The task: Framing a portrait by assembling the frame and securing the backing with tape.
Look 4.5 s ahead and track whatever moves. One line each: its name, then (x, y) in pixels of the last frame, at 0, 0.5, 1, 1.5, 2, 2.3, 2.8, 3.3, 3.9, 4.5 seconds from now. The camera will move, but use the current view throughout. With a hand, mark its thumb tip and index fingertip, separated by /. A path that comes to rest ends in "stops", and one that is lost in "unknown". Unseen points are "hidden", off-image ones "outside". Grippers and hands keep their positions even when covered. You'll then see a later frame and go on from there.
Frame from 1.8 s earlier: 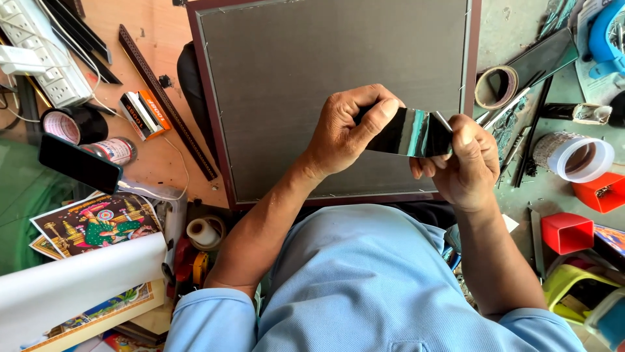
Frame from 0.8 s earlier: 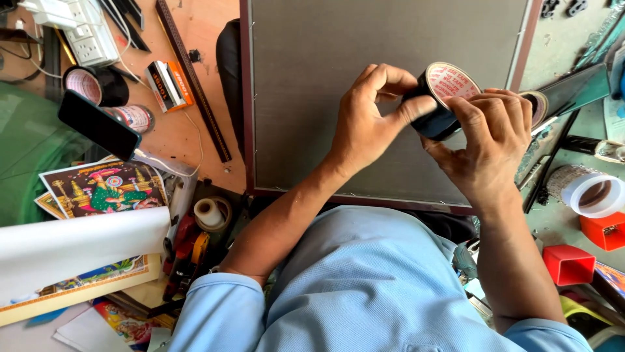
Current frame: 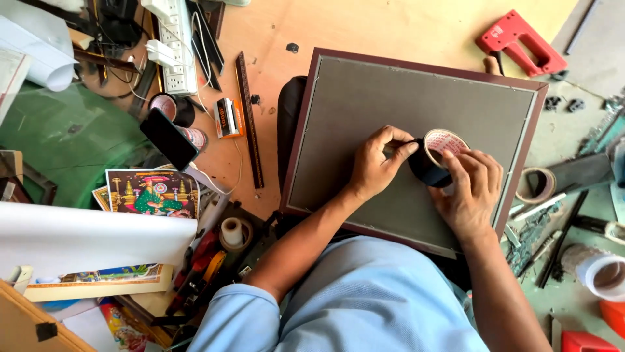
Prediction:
black tape roll: (438, 157) (464, 207) (462, 222) (421, 193) (439, 211) (435, 210) (438, 203) (440, 204) (454, 224) (437, 206)
left hand: (415, 144)/(409, 141) (439, 198)/(434, 189) (445, 213)/(440, 202) (393, 178)/(386, 174) (436, 196)/(416, 186) (435, 198)/(414, 187) (439, 191)/(418, 180) (440, 192)/(420, 181) (436, 194)/(427, 194) (424, 189)/(418, 181)
right hand: (434, 173)/(447, 150) (444, 214)/(467, 210) (444, 227)/(468, 222) (577, 272)/(574, 274) outside outside outside (498, 344)/(499, 344) outside (537, 76)/(534, 84)

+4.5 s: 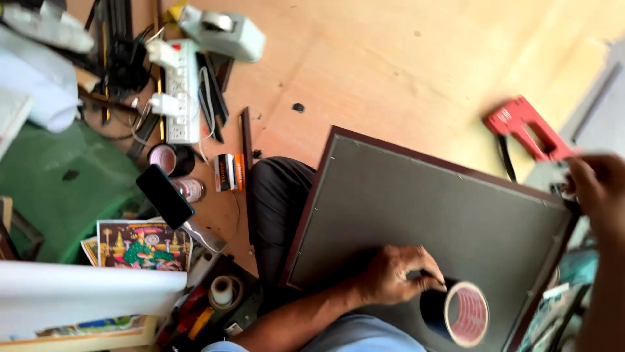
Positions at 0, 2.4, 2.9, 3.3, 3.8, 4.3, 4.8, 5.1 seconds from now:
maroon picture frame with grey backing: (425, 244) (425, 244) (420, 246) (409, 246) (411, 241) (412, 240) (411, 245) (410, 247)
black tape roll: (456, 312) hidden hidden hidden outside (617, 232) (588, 222) hidden
left hand: (442, 289)/(437, 278) (304, 151)/(306, 160) (305, 151)/(306, 160) (310, 153)/(307, 150) (317, 144)/(315, 148) (316, 143)/(316, 149) (314, 144)/(317, 152) (314, 147)/(318, 154)

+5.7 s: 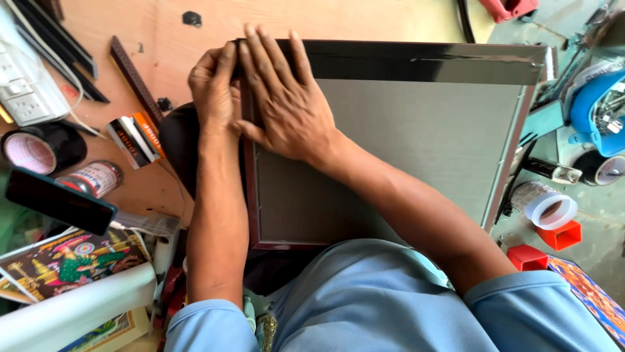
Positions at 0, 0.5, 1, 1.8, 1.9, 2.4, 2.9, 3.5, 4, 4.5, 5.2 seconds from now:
maroon picture frame with grey backing: (386, 145) (393, 143) (383, 158) (371, 128) (375, 128) (375, 132) (362, 131) (388, 129) (390, 124) (393, 119) (387, 132)
white utility knife: (513, 153) (513, 153) (513, 153) (513, 153) (513, 153) (511, 139) (440, 119) (265, 69) (264, 70) (248, 68) (376, 172)
left hand: (226, 47)/(232, 56) (235, 41)/(239, 48) (228, 48)/(234, 45) (207, 28)/(217, 39) (206, 28)/(218, 39) (204, 32)/(215, 34) (207, 24)/(204, 20) (219, 35)/(226, 30) unknown
right hand: (231, 123)/(252, 42) (240, 165)/(240, 98) (238, 133)/(258, 58) (464, 115)/(545, 72) (463, 135)/(540, 95) (501, 152)/(528, 151) (529, 167)/(542, 162) (278, 87)/(267, 62) (263, 75)/(252, 61) (252, 73)/(245, 66) (380, 186)/(380, 167)

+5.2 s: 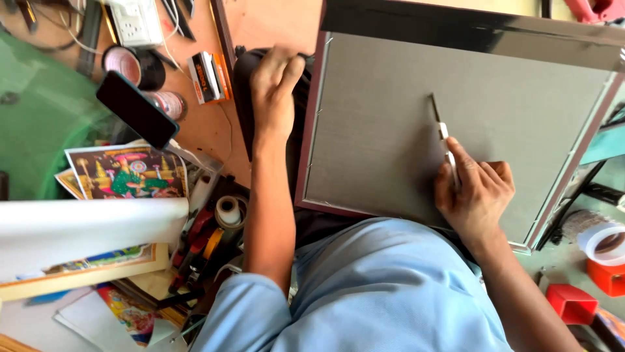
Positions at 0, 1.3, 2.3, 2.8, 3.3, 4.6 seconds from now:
white utility knife: (446, 145) (528, 165) (528, 165) (528, 165) (528, 165) (622, 168)
left hand: (300, 61)/(300, 53) (498, 136)/(522, 88) (478, 139)/(493, 109) (474, 139)/(488, 109) (464, 104)/(482, 73) (599, 89)/(578, 73)
right hand: (447, 161)/(451, 139) (620, 206)/(615, 207) (511, 199)/(515, 213) (507, 203)/(514, 214) (607, 210)/(594, 220) (566, 183)/(576, 169)

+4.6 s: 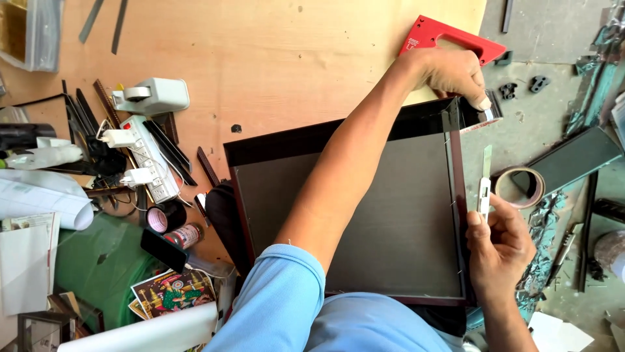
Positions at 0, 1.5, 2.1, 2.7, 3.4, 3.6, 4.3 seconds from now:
maroon picture frame with grey backing: (352, 205) (353, 184) (338, 219) (352, 128) (401, 148) (376, 203) (298, 202)
black tape roll: (479, 111) hidden (294, 195) (357, 212) (284, 172) (258, 206) (300, 258)
white utility knife: (484, 196) (463, 120) hidden hidden hidden hidden hidden
right hand: (475, 214)/(486, 196) (440, 121)/(450, 82) (335, 142)/(345, 104) (438, 156)/(473, 141) (513, 135)/(553, 124) (477, 225)/(507, 219) (337, 286)/(317, 252)

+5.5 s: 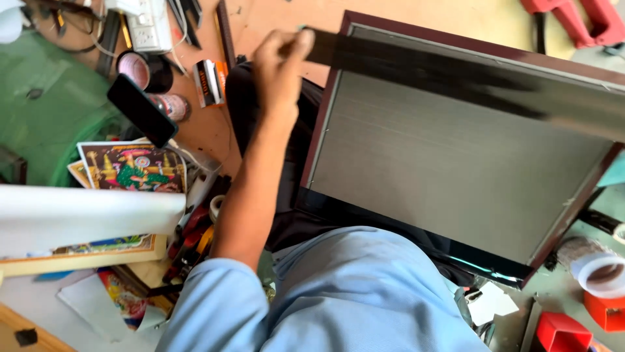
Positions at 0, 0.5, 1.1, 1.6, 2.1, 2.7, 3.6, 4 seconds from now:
maroon picture frame with grey backing: (459, 147) (459, 147) (459, 147) (459, 147) (516, 99) (479, 115) (471, 124) (445, 126)
black tape roll: hidden hidden outside outside (624, 107) hidden hidden hidden
left hand: (311, 34)/(307, 48) (346, 6)/(343, 25) (341, 11)/(331, 21) (341, 11)/(332, 23) (342, 12)/(333, 22) (343, 11)/(333, 27) (331, 9)/(334, 26) (327, 7)/(336, 22)

